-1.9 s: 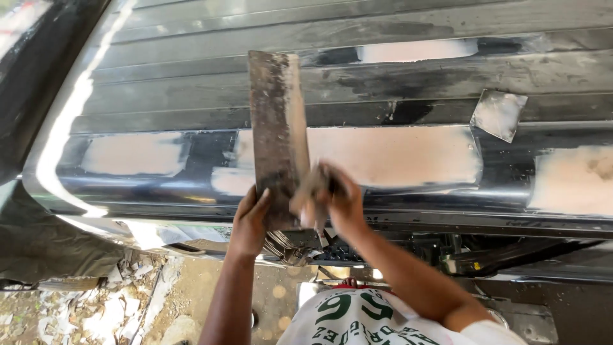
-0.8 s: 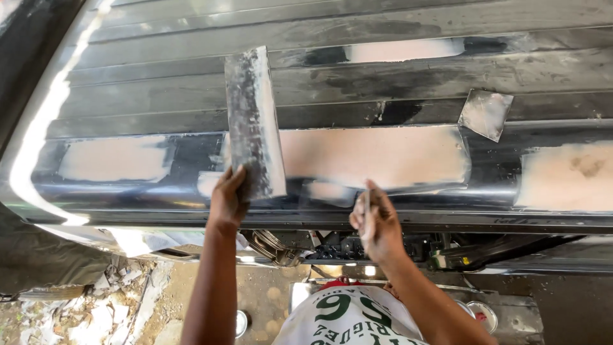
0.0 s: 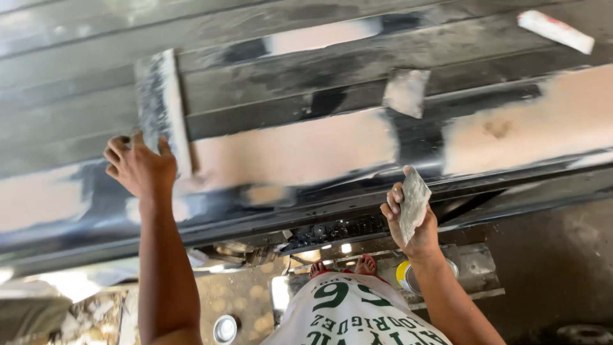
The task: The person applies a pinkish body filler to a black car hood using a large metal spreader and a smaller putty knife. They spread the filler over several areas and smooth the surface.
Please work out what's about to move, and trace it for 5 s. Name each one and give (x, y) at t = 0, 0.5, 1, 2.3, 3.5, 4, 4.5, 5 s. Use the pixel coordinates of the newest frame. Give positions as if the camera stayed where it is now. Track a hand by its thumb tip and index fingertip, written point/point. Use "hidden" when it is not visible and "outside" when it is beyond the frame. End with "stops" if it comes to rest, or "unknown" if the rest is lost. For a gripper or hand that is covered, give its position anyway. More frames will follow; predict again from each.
large rectangular metal spreader: (163, 117) (169, 157) stops
small square metal putty knife: (414, 204) (476, 208) (484, 189) (390, 204) (325, 204) (180, 267) (169, 274) (170, 275)
small square metal putty knife with filler blob: (407, 92) (407, 92) (421, 132) (355, 205) (277, 258) (193, 310) (189, 317) (199, 318)
left hand: (162, 139)/(142, 137) (405, 82)/(389, 65) (427, 133)/(414, 124) (345, 196)/(352, 177) (267, 254)/(287, 244) (165, 319)/(177, 317) (156, 338)/(168, 329) (165, 342)/(172, 332)
right hand: (417, 195)/(405, 173) (482, 195)/(478, 171) (496, 175)/(482, 163) (406, 218)/(389, 218) (327, 215)/(332, 195) (290, 220)/(274, 200) (286, 225)/(272, 202) (257, 232)/(241, 209)

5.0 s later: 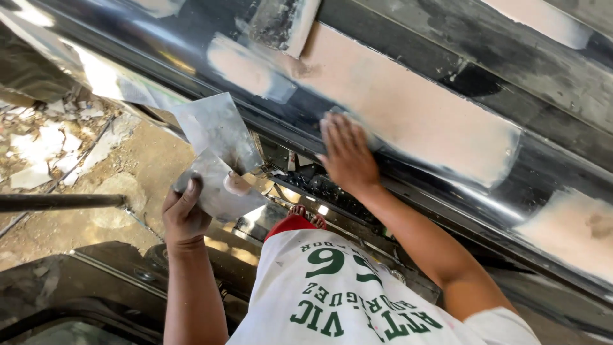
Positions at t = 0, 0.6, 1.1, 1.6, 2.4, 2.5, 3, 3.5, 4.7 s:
small square metal putty knife: (218, 133) (191, 159) (189, 168) (203, 144) (243, 121) (247, 120) (281, 109) (313, 89) outside
small square metal putty knife with filler blob: (220, 189) (204, 211) (203, 219) (209, 197) (239, 176) (242, 173) (265, 161) (290, 140) (359, 82)
left hand: (183, 188)/(194, 184) (168, 216)/(174, 209) (170, 223)/(177, 216) (168, 200)/(175, 195) (212, 161)/(224, 162) (216, 158)/(229, 159) (246, 144)/(255, 128) (284, 120)/(293, 101) (353, 59)/(365, 57)
right hand: (318, 153)/(323, 121) (295, 150)/(294, 117) (273, 138)/(263, 103) (351, 170)/(355, 139) (388, 183)/(403, 159) (398, 187)/(415, 165) (413, 187)/(455, 178) (559, 221)/(601, 231) outside

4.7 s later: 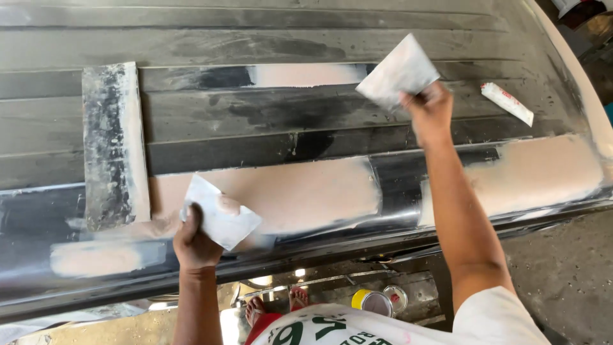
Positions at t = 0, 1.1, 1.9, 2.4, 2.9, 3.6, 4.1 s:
small square metal putty knife: (398, 73) (389, 54) (346, 52) (294, 52) (219, 30) (258, 131) (265, 106)
small square metal putty knife with filler blob: (219, 212) (208, 204) (209, 204) (213, 202) (213, 198) (247, 184) (220, 181)
left hand: (199, 201)/(212, 188) (182, 194)/(202, 183) (183, 196)/(200, 183) (185, 194)/(205, 185) (187, 193)/(211, 183) (234, 159)/(241, 157) (194, 167)/(206, 165)
right hand: (398, 94)/(405, 88) (392, 59)/(386, 51) (349, 52)/(342, 50) (297, 53)/(293, 52) (223, 44)/(218, 27) (255, 153)/(231, 115) (275, 124)/(275, 96)

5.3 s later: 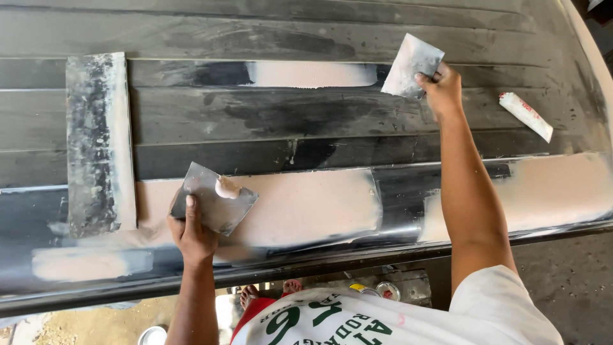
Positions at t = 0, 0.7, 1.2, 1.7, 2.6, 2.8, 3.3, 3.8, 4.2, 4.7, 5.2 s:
small square metal putty knife: (412, 66) (358, 62) (311, 59) (230, 57) (264, 244) (232, 265) (187, 344) (219, 326) (249, 298) (267, 270) (243, 295)
small square metal putty knife with filler blob: (215, 199) (213, 199) (210, 202) (203, 204) (111, 319) (187, 331) outside outside outside outside outside
left hand: (188, 199)/(203, 198) (189, 200)/(197, 193) (190, 199)/(205, 196) (181, 202)/(198, 205) outside/(113, 297) (205, 331)/outside outside/(180, 315) outside outside/(245, 328) outside outside/(245, 341)
right hand: (415, 77)/(420, 63) (363, 69)/(369, 54) (314, 63)/(321, 47) (241, 65)/(243, 44) (280, 253)/(281, 252) (240, 280)/(216, 254) (222, 342)/outside (230, 323)/(212, 320) (239, 311)/(223, 273) (279, 267)/(274, 253) (267, 290)/(260, 281)

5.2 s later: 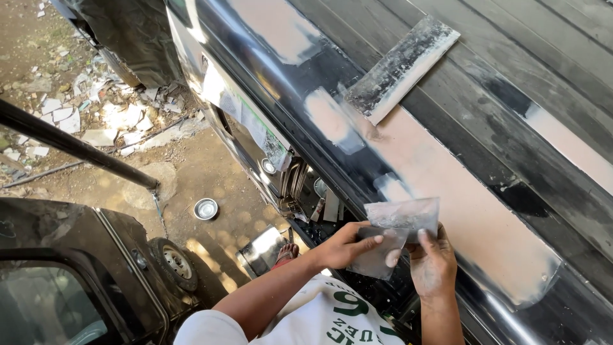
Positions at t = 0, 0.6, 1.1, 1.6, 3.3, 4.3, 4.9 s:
small square metal putty knife: (404, 219) (273, 156) (164, 140) (121, 142) (112, 164) (165, 92) (210, 65)
small square metal putty knife with filler blob: (377, 252) (275, 200) (184, 182) (145, 177) (135, 196) (172, 133) (207, 107)
left hand: (382, 238)/(384, 243) (259, 186)/(264, 188) (180, 186)/(153, 176) (144, 183)/(119, 172) (109, 185)/(120, 192) (166, 136)/(150, 123) (202, 120)/(180, 98)
right hand: (427, 233)/(424, 224) (399, 194)/(404, 204) (283, 84)/(296, 56) (236, 15)/outside outside (269, 87)/(278, 51) (298, 129)/(315, 108)

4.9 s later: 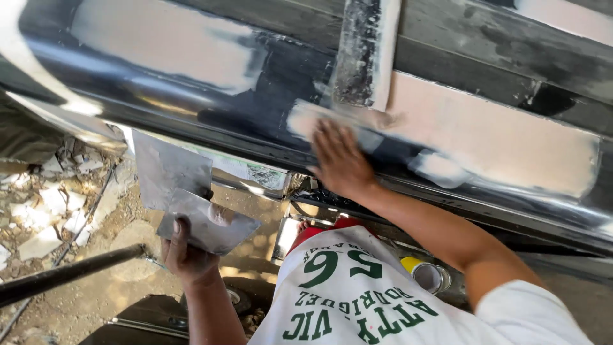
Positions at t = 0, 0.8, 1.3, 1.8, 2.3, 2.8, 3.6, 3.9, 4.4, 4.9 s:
small square metal putty knife: (172, 172) hidden hidden (560, 154) (590, 148) (599, 154) (597, 154) (605, 155) (612, 158) (551, 202)
small square metal putty knife with filler blob: (208, 222) hidden hidden (531, 199) (555, 188) (564, 192) (561, 192) (567, 193) (575, 196) (517, 233)
right hand: (306, 166)/(311, 134) (575, 194)/outside outside outside outside outside outside outside outside outside

